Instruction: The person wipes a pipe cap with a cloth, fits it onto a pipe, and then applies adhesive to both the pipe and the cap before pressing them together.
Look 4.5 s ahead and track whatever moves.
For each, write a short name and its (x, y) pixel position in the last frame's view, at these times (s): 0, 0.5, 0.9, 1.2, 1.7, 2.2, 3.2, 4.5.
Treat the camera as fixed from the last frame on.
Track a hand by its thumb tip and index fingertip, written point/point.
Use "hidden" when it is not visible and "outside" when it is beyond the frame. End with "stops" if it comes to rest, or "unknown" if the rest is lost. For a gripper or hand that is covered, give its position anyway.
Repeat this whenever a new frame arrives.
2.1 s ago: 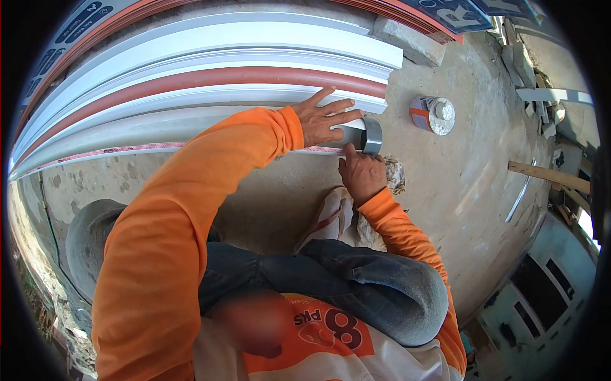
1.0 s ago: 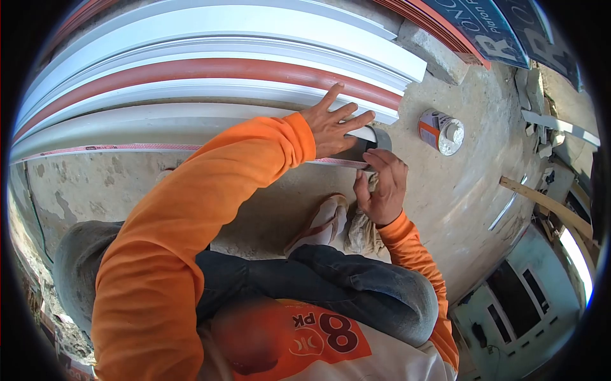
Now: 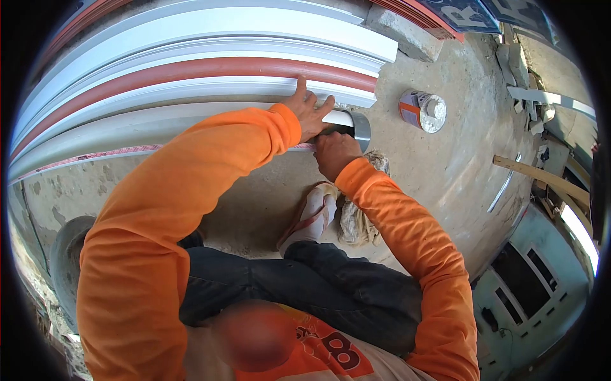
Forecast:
white PVC pipe with a lengthwise slot: (153, 130) (145, 127) (142, 126) (137, 127) (140, 128) (151, 123) (159, 126) (211, 136)
gray pipe cap: (361, 129) (363, 126) (362, 127) (362, 129) (361, 130) (361, 133) (366, 130) (364, 147)
left hand: (317, 124)/(325, 119) (314, 116)/(316, 113) (312, 116)/(324, 116) (322, 114)/(341, 111) (335, 115)/(343, 103) (340, 117)/(343, 107) (346, 121)/(347, 111) (344, 132)/(355, 126)
right hand: (317, 153)/(325, 148) (323, 144)/(326, 142) (323, 148)/(326, 143) (318, 150)/(325, 142) (316, 149)/(323, 140) (323, 148)/(323, 143) (342, 153)/(331, 143) (336, 183)/(339, 154)

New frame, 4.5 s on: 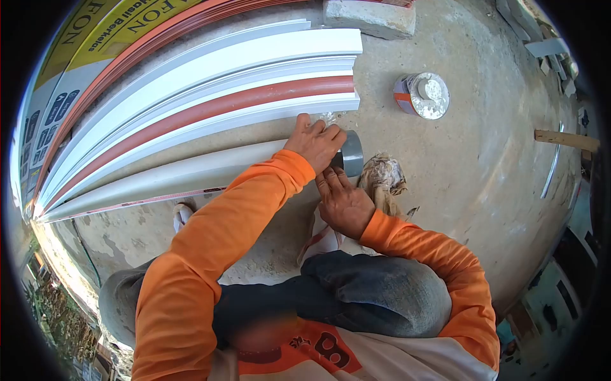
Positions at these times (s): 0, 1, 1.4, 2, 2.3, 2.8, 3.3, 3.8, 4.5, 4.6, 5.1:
white PVC pipe with a lengthwise slot: (196, 174) (222, 169) (216, 172) (192, 171) (195, 167) (208, 170) (223, 169) (212, 170) (204, 171) stops
right hand: (326, 197)/(320, 167) (321, 216)/(319, 192) (351, 192)/(347, 168) (343, 176)/(345, 163) (341, 177)/(342, 162) (337, 164)/(346, 169) (338, 169)/(340, 172) (334, 167)/(343, 174) (341, 176)/(345, 165) (341, 177)/(345, 167) (338, 173)/(344, 165)

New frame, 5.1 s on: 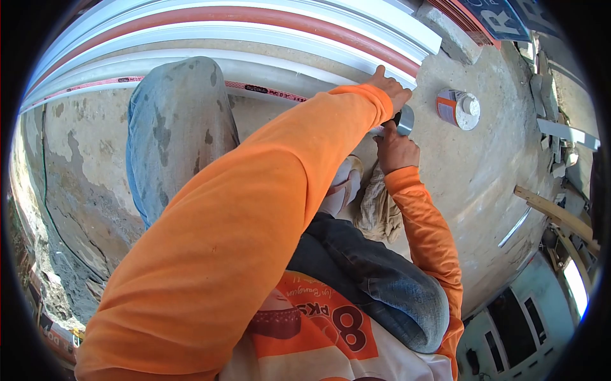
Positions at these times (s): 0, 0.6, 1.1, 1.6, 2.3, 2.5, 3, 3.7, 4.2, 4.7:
white PVC pipe with a lengthwise slot: (239, 74) (253, 77) (257, 79) (159, 70) (253, 77) (257, 76) (263, 78) (151, 65) stops

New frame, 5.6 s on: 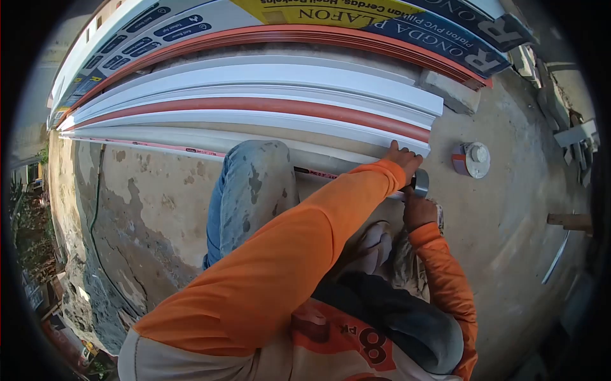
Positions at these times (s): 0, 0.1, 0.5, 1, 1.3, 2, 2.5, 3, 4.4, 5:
white PVC pipe with a lengthwise slot: (296, 158) (296, 160) (293, 157) (282, 153) (276, 149) (281, 146) (286, 156) (288, 159) (285, 160) (293, 156)
left hand: (407, 172)/(413, 163) (406, 171)/(412, 163) (404, 171)/(412, 163) (407, 170)/(416, 160) (409, 171)/(416, 159) (396, 186)/(399, 171) (389, 196)/(388, 183) (389, 200)/(387, 189) (398, 205)/(399, 193) (388, 208)/(399, 187)
right hand: (410, 196)/(409, 192) (410, 196)/(409, 193) (407, 190)/(409, 198) (410, 188)/(412, 192) (410, 192)/(413, 189) (445, 173)/(442, 165) (433, 172)/(425, 158) (433, 175)/(425, 162) (426, 173)/(421, 165) (433, 174)/(430, 166)

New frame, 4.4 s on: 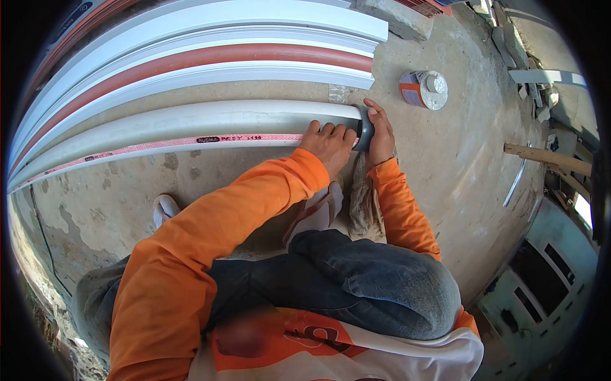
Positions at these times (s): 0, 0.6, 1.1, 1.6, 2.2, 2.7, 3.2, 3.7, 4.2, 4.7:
white PVC pipe with a lengthwise slot: (196, 126) (199, 121) (202, 110) (202, 110) (152, 124) (161, 123) (174, 121) (182, 129) (190, 130) (188, 131)
left hand: (344, 151)/(343, 137) (333, 160)/(343, 132) (74, 242)/(73, 227) (127, 318)/(83, 312) (322, 100)/(317, 72) (313, 105)/(308, 93) (318, 104)/(310, 90) (315, 107)/(305, 95) (316, 112)/(304, 102) (315, 114)/(305, 102)
right hand: (374, 109)/(365, 100) (382, 109)/(377, 99) (375, 105)/(369, 97) (395, 110)/(387, 102) (466, 302)/(435, 265) (322, 146)/(321, 123) (318, 148)/(315, 125) (383, 94)/(385, 85) (377, 110)/(363, 108) (413, 97)/(397, 93)

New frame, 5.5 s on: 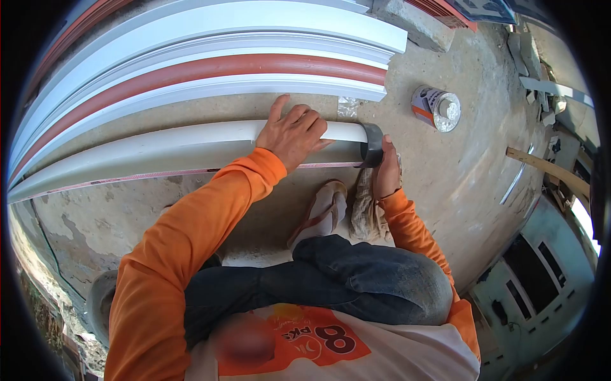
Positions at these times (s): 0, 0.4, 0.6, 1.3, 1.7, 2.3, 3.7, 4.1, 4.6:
white adhesive can lid with brush: (451, 110) (451, 110) (451, 110) (451, 110) (451, 110) (451, 110) (463, 178) (382, 190) (357, 199)
right hand: (387, 134)/(371, 131) (385, 139)/(373, 132) (389, 140)/(372, 130) (392, 119)/(381, 115) (384, 126)/(371, 120) (423, 132)/(412, 121) (458, 181)/(470, 163) (369, 195)/(384, 170) (345, 196)/(353, 178)

